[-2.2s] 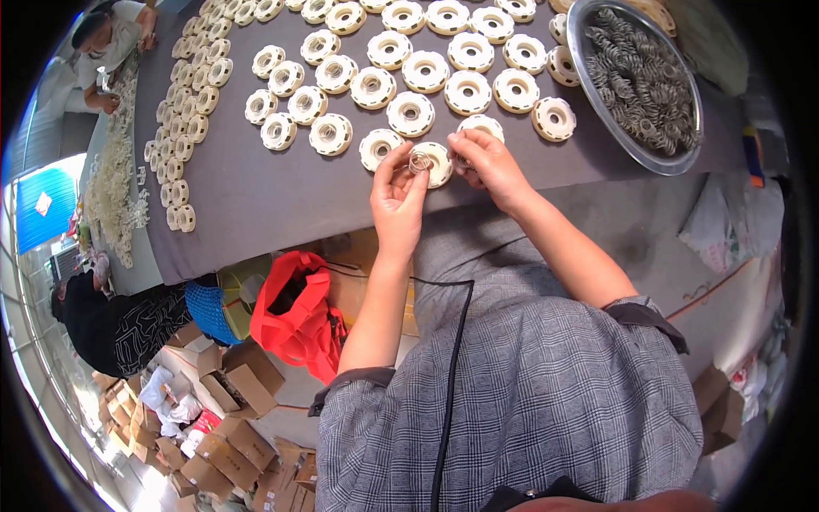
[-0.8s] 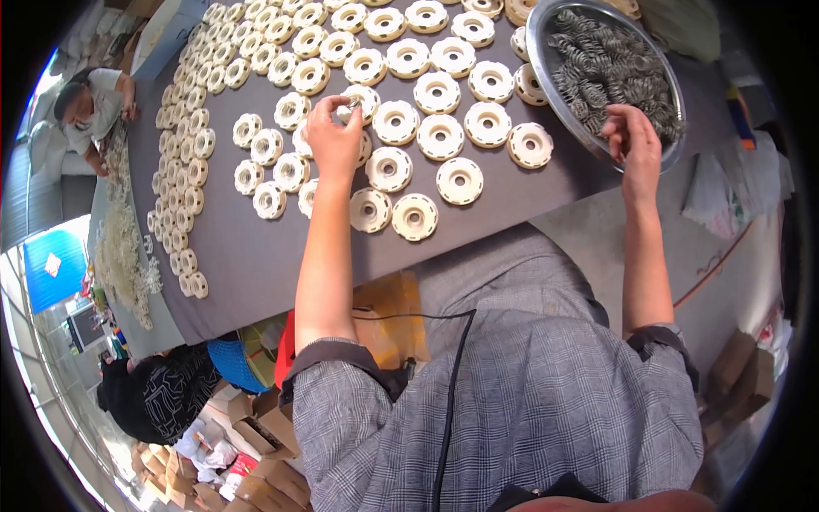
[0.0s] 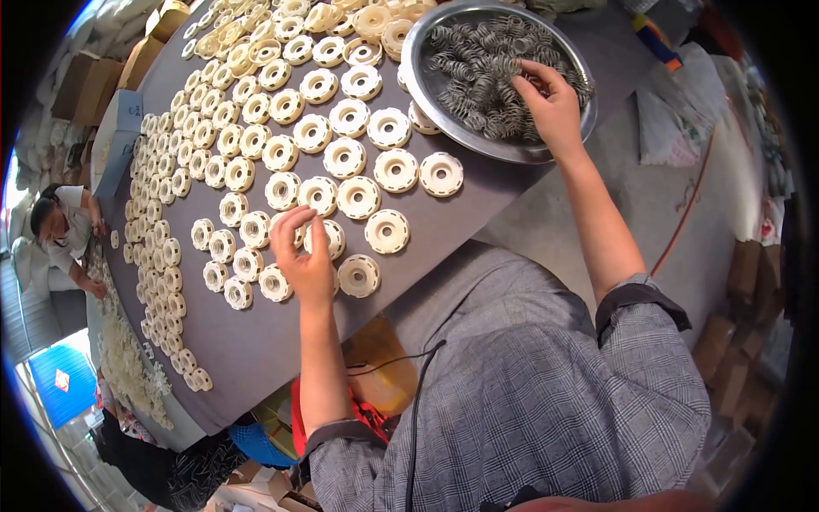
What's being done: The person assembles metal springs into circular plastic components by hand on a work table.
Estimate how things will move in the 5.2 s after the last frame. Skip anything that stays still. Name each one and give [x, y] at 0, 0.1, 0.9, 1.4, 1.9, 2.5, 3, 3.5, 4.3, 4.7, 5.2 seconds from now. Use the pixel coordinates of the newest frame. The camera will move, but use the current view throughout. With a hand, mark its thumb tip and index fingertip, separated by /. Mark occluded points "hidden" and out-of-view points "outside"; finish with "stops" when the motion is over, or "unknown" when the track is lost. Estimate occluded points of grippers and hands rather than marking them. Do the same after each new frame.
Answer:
bunch of metal springs: [522, 87] [482, 87] [392, 214] [388, 219] [390, 224] [400, 210] [415, 186] [396, 224] [381, 228] [411, 168] [416, 192]
metal coil spring: hidden hidden hidden hidden hidden [374, 257] [384, 232] hidden hidden [384, 232] [384, 232]
metal coil spring: hidden hidden hidden hidden hidden hidden hidden hidden hidden [370, 235] [354, 202]
left hand: [320, 221]/[313, 214] [350, 217]/[339, 201] [352, 225]/[362, 222] [363, 228]/[372, 222] [359, 240]/[372, 277] [364, 244]/[380, 274] [392, 241]/[378, 226] [395, 235]/[376, 215] [382, 240]/[367, 224] [352, 234]/[361, 227] [362, 202]/[353, 188]
right hand: [510, 82]/[508, 69] [490, 94]/[484, 80] [385, 218]/[379, 204] [382, 219]/[376, 209] [385, 226]/[375, 212] [389, 207]/[384, 192] [409, 178]/[403, 169] [391, 219]/[381, 209] [379, 226]/[382, 229] [405, 164]/[409, 170] [404, 177]/[406, 186]

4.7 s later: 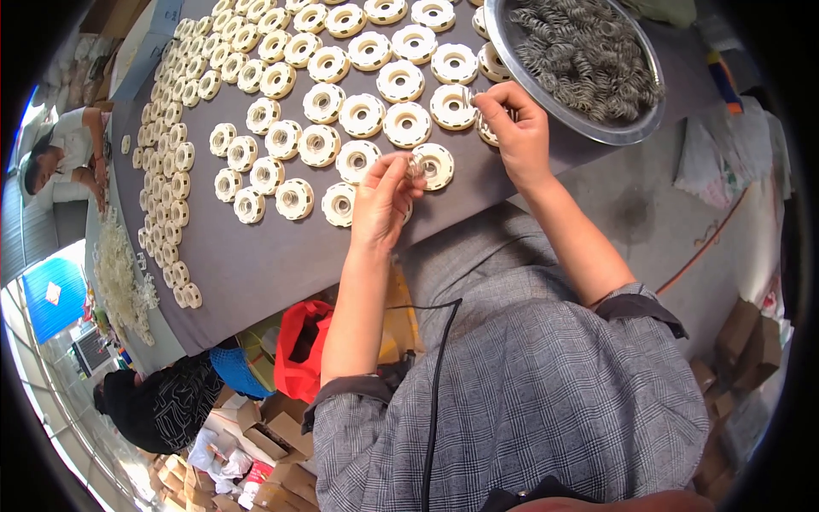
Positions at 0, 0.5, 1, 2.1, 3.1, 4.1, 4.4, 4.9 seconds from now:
bunch of metal springs: [481, 106] [478, 134] [462, 146] [438, 137] [468, 94] hidden hidden hidden
metal coil spring: [416, 166] [403, 129] stops
bunch of metal springs: hidden hidden hidden hidden hidden hidden [572, 93] [584, 59]
left hand: [398, 160]/[408, 156] [412, 131]/[406, 115] [374, 121]/[367, 108] [430, 151]/[430, 122] [414, 91]/[400, 67] [322, 69]/[312, 58] [341, 84]/[340, 71] [427, 104]/[427, 87]
right hand: [476, 100]/[478, 108] [468, 115]/[467, 125] [455, 120]/[444, 129] [449, 129]/[435, 123] [479, 92]/[470, 85] [564, 92]/[567, 70] [567, 99]/[565, 83] [596, 64]/[592, 46]

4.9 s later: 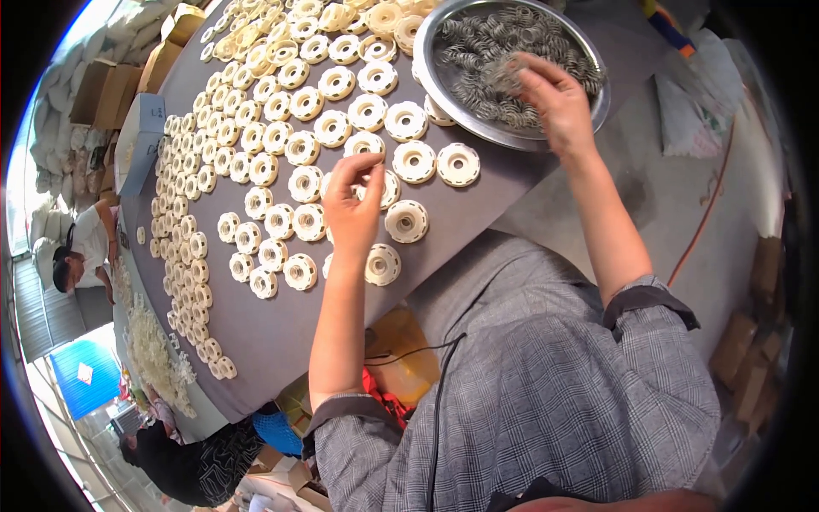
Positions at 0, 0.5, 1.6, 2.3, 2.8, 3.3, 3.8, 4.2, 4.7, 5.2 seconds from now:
bunch of metal springs: [509, 77] [405, 159] [416, 161] [419, 183] [398, 171] [401, 189] [412, 188] [434, 175] [443, 159] [423, 151]
left hand: [382, 170]/[377, 155] [403, 162]/[396, 145] [308, 133]/[297, 128] [258, 169]/[253, 165] [261, 171]/[252, 169] [391, 192]/[392, 170] [401, 194]/[383, 181] [358, 127]/[349, 108] [365, 118]/[357, 106] [425, 159]/[424, 136]
right hand: [521, 77]/[514, 60] [420, 145]/[404, 146] [422, 119]/[399, 147] [417, 145]/[404, 162] [407, 163]/[386, 155] [395, 167]/[386, 188] [409, 172]/[399, 187] [422, 159]/[410, 164] [433, 140]/[422, 149] [440, 126]/[417, 133]

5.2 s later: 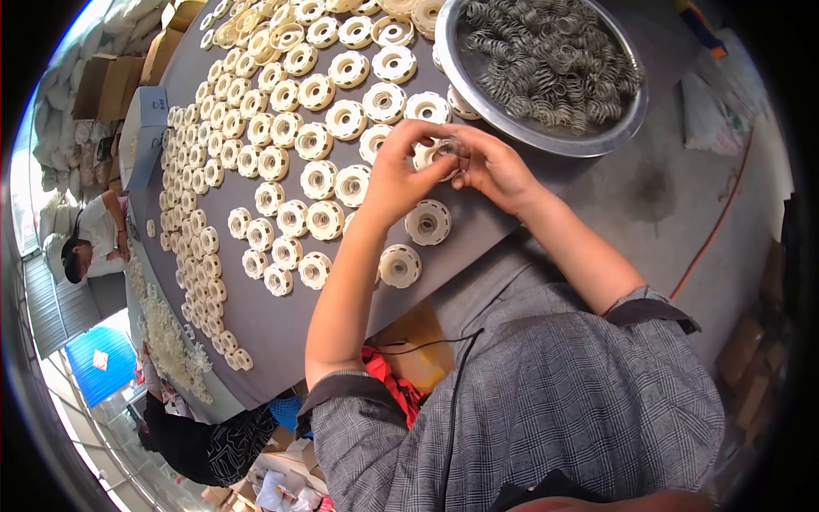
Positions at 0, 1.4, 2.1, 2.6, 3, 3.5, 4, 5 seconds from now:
bunch of metal springs: [448, 152] [478, 124] [464, 151] hidden hidden hidden hidden hidden
bunch of metal springs: hidden hidden hidden hidden [546, 105] [481, 163] [463, 178] [515, 172]
left hand: [451, 161]/[450, 137] [427, 122]/[420, 110] [458, 162]/[448, 141] [442, 170]/[443, 149] [443, 182]/[442, 174] [482, 182]/[470, 142] [465, 188]/[451, 180] [507, 186]/[498, 154]
right hand: [467, 124]/[441, 130] [488, 127]/[481, 126] [473, 131]/[464, 138] [570, 90]/[567, 81] [554, 106]/[555, 97] [499, 154]/[485, 149] [472, 181]/[463, 181] [522, 155]/[506, 161]

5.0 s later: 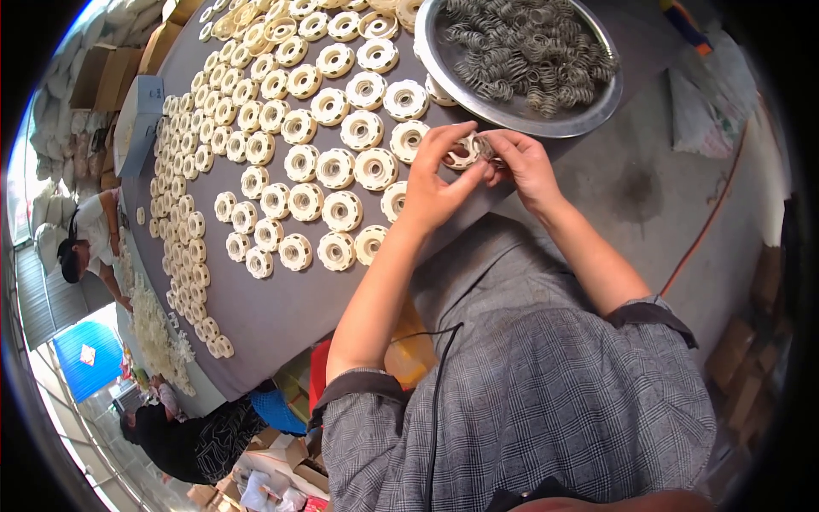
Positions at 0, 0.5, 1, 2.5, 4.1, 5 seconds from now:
bunch of metal springs: [486, 151] [465, 152] [474, 140] [451, 145] [397, 120] [389, 134]
left hand: [478, 163]/[469, 133] [408, 143]/[427, 165] [324, 112]/[311, 95] [327, 115]/[324, 109] [379, 100]/[398, 113] [382, 140]/[383, 132]
right hand: [493, 134]/[478, 142] [463, 152]/[463, 131] [464, 144]/[459, 129] [455, 127]/[445, 131] [412, 119]/[402, 101] [399, 136]/[394, 122]

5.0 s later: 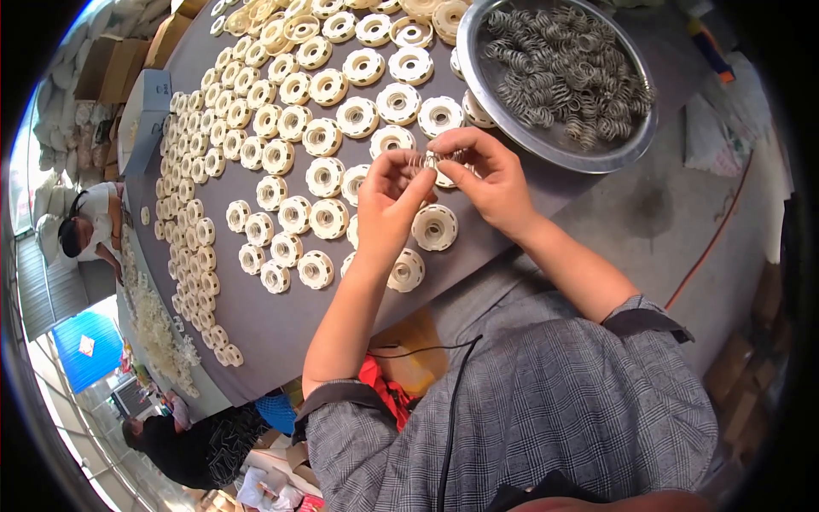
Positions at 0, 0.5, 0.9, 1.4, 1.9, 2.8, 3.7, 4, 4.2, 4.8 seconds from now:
bunch of metal springs: [433, 161] [432, 183] [458, 147] [471, 147] [453, 152] hidden hidden hidden hidden hidden
bunch of metal springs: hidden hidden hidden hidden hidden hidden [585, 73] [487, 112] [444, 131] [441, 146]
left hand: [425, 168]/[424, 157] [416, 165]/[410, 222] [370, 122]/[374, 128] [335, 85]/[317, 82] [448, 166]/[443, 140] [289, 95]/[280, 90] [343, 143]/[343, 136] [476, 133]/[459, 106] [415, 123]/[409, 117] [263, 121]/[261, 119]
right hand: [443, 165]/[439, 149] [441, 173]/[440, 163] [450, 170]/[446, 156] [462, 158]/[459, 140] [450, 132]/[439, 120] [580, 122]/[575, 99] [584, 81]/[583, 61] [500, 115]/[492, 87] [459, 137]/[451, 116] [450, 139]/[439, 128]

